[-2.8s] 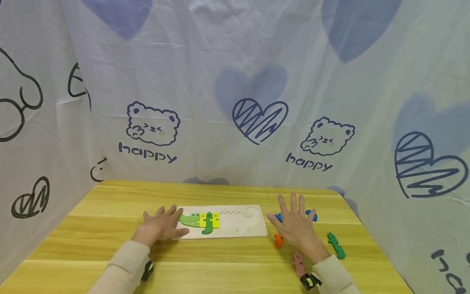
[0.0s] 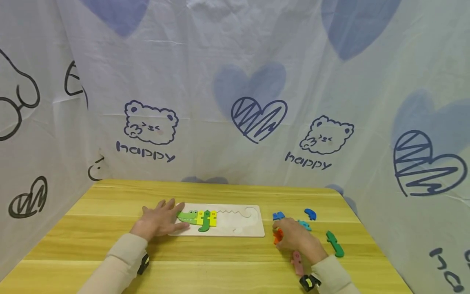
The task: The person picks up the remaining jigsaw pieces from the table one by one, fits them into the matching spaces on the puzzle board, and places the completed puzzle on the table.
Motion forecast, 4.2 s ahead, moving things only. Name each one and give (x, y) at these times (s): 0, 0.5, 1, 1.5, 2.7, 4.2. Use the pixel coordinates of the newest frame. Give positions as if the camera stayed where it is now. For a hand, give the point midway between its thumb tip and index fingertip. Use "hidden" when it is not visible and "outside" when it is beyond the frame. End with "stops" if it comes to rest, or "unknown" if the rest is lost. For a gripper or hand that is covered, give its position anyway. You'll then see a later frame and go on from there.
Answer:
orange puzzle piece: (278, 237) (278, 236) (277, 236) (277, 236) (258, 225) (224, 218)
right hand: (271, 234) (271, 234) (272, 236) (271, 237) (254, 224) (221, 216)

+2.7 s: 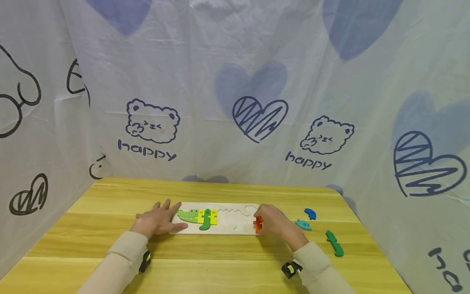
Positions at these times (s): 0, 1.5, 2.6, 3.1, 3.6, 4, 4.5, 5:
orange puzzle piece: (258, 225) (224, 217) (219, 218) stops
right hand: (254, 223) (221, 215) (218, 217) (217, 217) (222, 211) (235, 208) (252, 213) (269, 225)

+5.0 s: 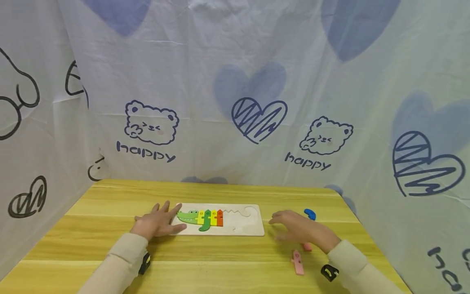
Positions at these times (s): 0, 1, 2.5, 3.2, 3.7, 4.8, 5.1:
light pink puzzle piece: (297, 262) (297, 263) (266, 236) (255, 228) (245, 225) (230, 222) (228, 220)
right hand: (269, 226) (288, 258) (261, 231) (250, 223) (241, 221) (228, 218) (226, 217)

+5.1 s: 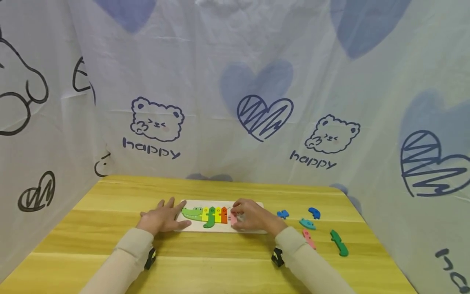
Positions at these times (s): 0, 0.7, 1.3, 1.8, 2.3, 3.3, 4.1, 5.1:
right hand: (230, 215) (228, 214) (228, 213) (227, 213) (228, 214) (257, 212) (279, 222) (298, 231)

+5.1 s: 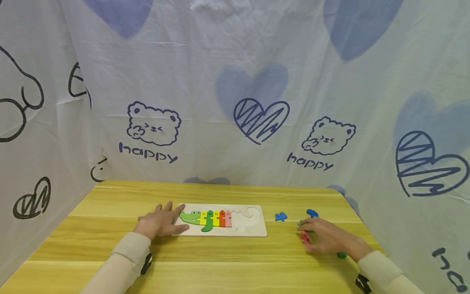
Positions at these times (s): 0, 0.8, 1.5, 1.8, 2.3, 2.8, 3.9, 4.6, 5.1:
darker pink puzzle piece: (305, 239) (307, 242) (298, 240) (292, 237) (283, 233) (277, 229) (257, 224) (251, 223) (247, 223)
right hand: (296, 234) (299, 238) (290, 233) (285, 230) (277, 228) (271, 225) (252, 221) (245, 219) (242, 220)

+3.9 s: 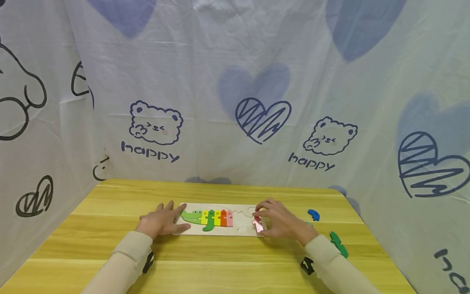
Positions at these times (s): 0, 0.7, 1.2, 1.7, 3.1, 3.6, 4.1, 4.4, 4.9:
darker pink puzzle piece: (258, 224) (252, 222) (248, 223) (245, 221) (236, 218) stops
right hand: (253, 220) (246, 219) (243, 219) (240, 217) (232, 214) stops

